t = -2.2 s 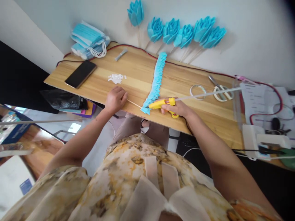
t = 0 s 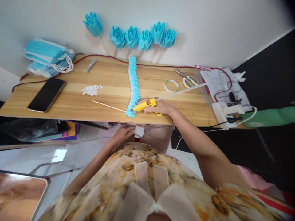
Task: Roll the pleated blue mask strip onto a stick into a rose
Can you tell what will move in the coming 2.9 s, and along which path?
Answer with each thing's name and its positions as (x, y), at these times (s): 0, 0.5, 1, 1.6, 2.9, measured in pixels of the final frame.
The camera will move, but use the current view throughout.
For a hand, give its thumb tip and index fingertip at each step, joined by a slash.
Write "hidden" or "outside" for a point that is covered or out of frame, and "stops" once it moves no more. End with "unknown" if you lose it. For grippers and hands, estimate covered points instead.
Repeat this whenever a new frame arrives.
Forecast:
yellow hot glue gun: (147, 105) (147, 108) (147, 109) (147, 110) (145, 114)
left hand: (135, 131)/(136, 129) (125, 100)/(126, 101) (128, 99)/(129, 102) (130, 105)/(129, 108) (123, 107)/(128, 111)
right hand: (145, 112)/(139, 108) (143, 115)/(138, 104) (143, 116)/(138, 106) (146, 117)/(140, 109) (144, 120)/(139, 110)

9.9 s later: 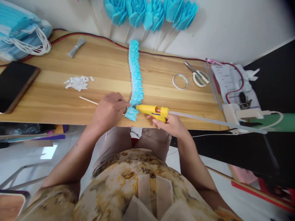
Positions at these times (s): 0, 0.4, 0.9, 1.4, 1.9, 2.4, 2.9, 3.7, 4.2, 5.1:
yellow hot glue gun: (154, 111) (167, 105) (160, 110) (155, 109) (166, 105) (161, 103) (158, 104) (155, 107) (155, 100) (158, 102)
left hand: (124, 104)/(130, 107) (123, 103)/(129, 107) (121, 102)/(129, 104) (122, 102)/(129, 104) (124, 103)/(127, 107) (124, 103)/(130, 105) (122, 100)/(129, 99) (128, 100)/(132, 101) (127, 101)/(132, 102) (115, 107)/(116, 109)
right hand: (151, 121)/(147, 118) (160, 114)/(156, 113) (156, 118)/(151, 115) (154, 117)/(149, 115) (160, 113)/(156, 113) (156, 112)/(151, 111) (155, 115)/(150, 111) (154, 115)/(149, 112) (155, 111)/(151, 110) (156, 112)/(151, 110)

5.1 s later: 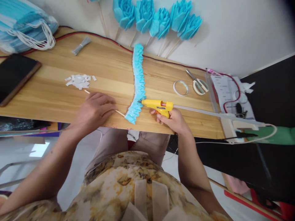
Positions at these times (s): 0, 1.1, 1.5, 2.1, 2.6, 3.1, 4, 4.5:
yellow hot glue gun: (158, 106) (158, 106) (158, 107) (158, 107) (158, 106) (157, 106) (158, 107) (169, 96)
thin wooden stick: (106, 104) (104, 104) (106, 102) (106, 101) (104, 103) (105, 103) (108, 98) (108, 98)
pleated blue mask strip: (139, 84) (139, 82) (139, 81) (140, 81) (140, 80) stops
left hand: (115, 109)/(117, 110) (116, 106)/(115, 109) (117, 104)/(118, 106) (117, 103)/(119, 106) (115, 103)/(119, 107) (117, 104)/(117, 107) (119, 99)/(120, 102) (118, 98)/(120, 103)
right hand: (156, 116)/(151, 114) (156, 116)/(151, 113) (156, 116)/(151, 114) (156, 116)/(151, 114) (156, 115)/(151, 113) (156, 116)/(151, 113) (155, 117)/(150, 114) (162, 107)/(158, 104)

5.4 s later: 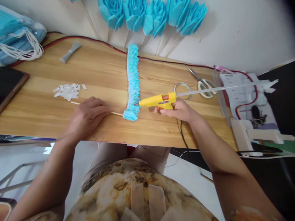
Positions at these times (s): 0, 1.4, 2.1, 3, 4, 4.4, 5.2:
yellow hot glue gun: (159, 101) (156, 99) (160, 93) (156, 94) (155, 95) (161, 89) (157, 91)
right hand: (158, 112)/(155, 112) (157, 112)/(155, 112) (160, 104)/(158, 106) (156, 106)/(156, 105) (157, 107)/(157, 107) (159, 101)/(160, 102) (156, 102)/(156, 103)

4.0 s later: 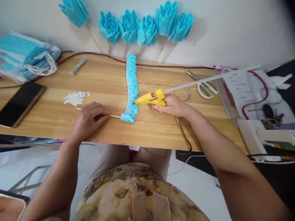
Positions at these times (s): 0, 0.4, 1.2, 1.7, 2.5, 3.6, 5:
yellow hot glue gun: (152, 98) (157, 92) (153, 94) (152, 95) (152, 95) (152, 98) (152, 98)
left hand: (110, 113)/(109, 117) (109, 113)/(108, 116) (109, 113)/(108, 116) (109, 113)/(109, 116) (109, 113)/(108, 115) (113, 114)/(115, 117) (112, 110)/(114, 113)
right hand: (154, 109)/(155, 109) (155, 103)/(157, 104) (153, 104)/(154, 105) (152, 105)/(152, 106) (152, 105)/(153, 106) (153, 108)/(154, 108) (153, 108)/(153, 108)

